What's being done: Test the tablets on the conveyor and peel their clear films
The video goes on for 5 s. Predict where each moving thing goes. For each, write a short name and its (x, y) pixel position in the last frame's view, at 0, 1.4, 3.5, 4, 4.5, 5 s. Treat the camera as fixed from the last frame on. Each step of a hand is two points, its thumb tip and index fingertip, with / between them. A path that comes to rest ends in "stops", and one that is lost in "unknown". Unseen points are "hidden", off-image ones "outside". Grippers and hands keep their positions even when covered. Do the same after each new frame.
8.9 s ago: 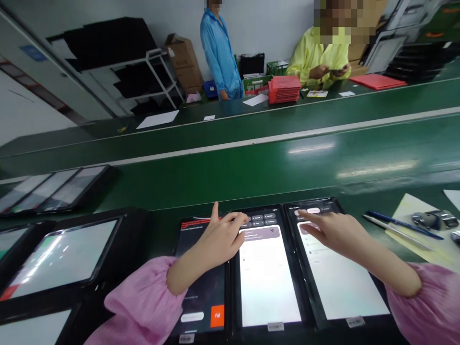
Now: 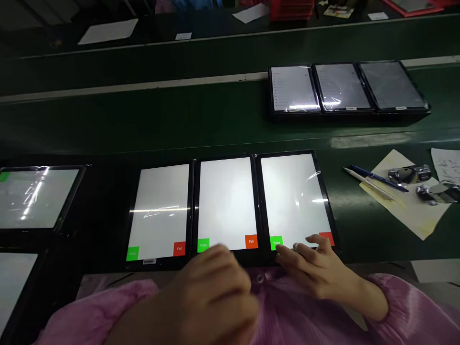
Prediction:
clear screen film: (295, 198) (291, 140) (306, 204) stops
clear screen film: (226, 204) (226, 204) (199, 240) (224, 223) (232, 215) (236, 146)
left hand: (254, 298)/(256, 306) (276, 126)/(263, 128) (88, 243)/(108, 240) (139, 189)/(144, 199) (194, 184)/(213, 163) (120, 268)/(123, 264)
right hand: (288, 257)/(272, 265) (337, 232)/(354, 199) (267, 183)/(248, 181) (244, 273)/(228, 262) (236, 236)/(246, 245) (246, 132)/(254, 133)

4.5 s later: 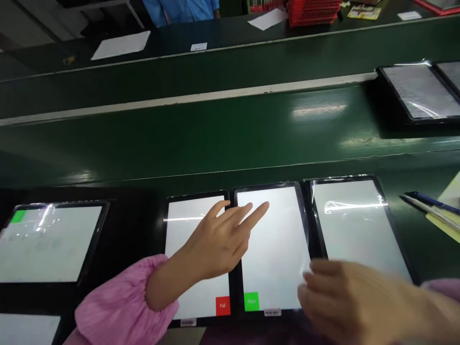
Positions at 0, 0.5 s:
clear screen film: (273, 249) (273, 173)
left hand: (239, 225)/(262, 199) (161, 335)/(162, 326)
right hand: (308, 302)/(311, 304) (297, 160)/(307, 161)

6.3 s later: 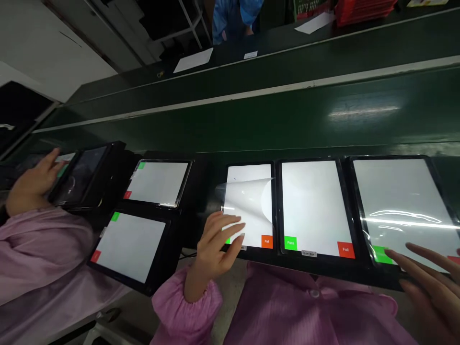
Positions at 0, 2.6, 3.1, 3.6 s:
black tray of three tablets: (313, 207) (301, 207) (320, 213) (318, 206)
right hand: (392, 269)/(382, 248) (444, 144)/(411, 143) unknown

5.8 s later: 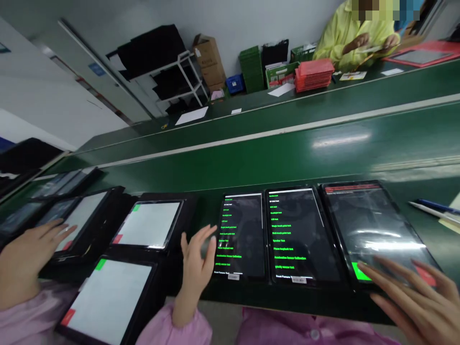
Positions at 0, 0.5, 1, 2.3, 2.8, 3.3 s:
left hand: (213, 237)/(215, 228) (283, 199)/(284, 196) (227, 200)/(229, 195) (225, 207)/(233, 197) (232, 218)/(236, 208) (258, 224)/(256, 210)
right hand: (380, 287)/(360, 259) (338, 197)/(338, 194) (338, 203)/(337, 198) (294, 207)/(279, 213) unknown

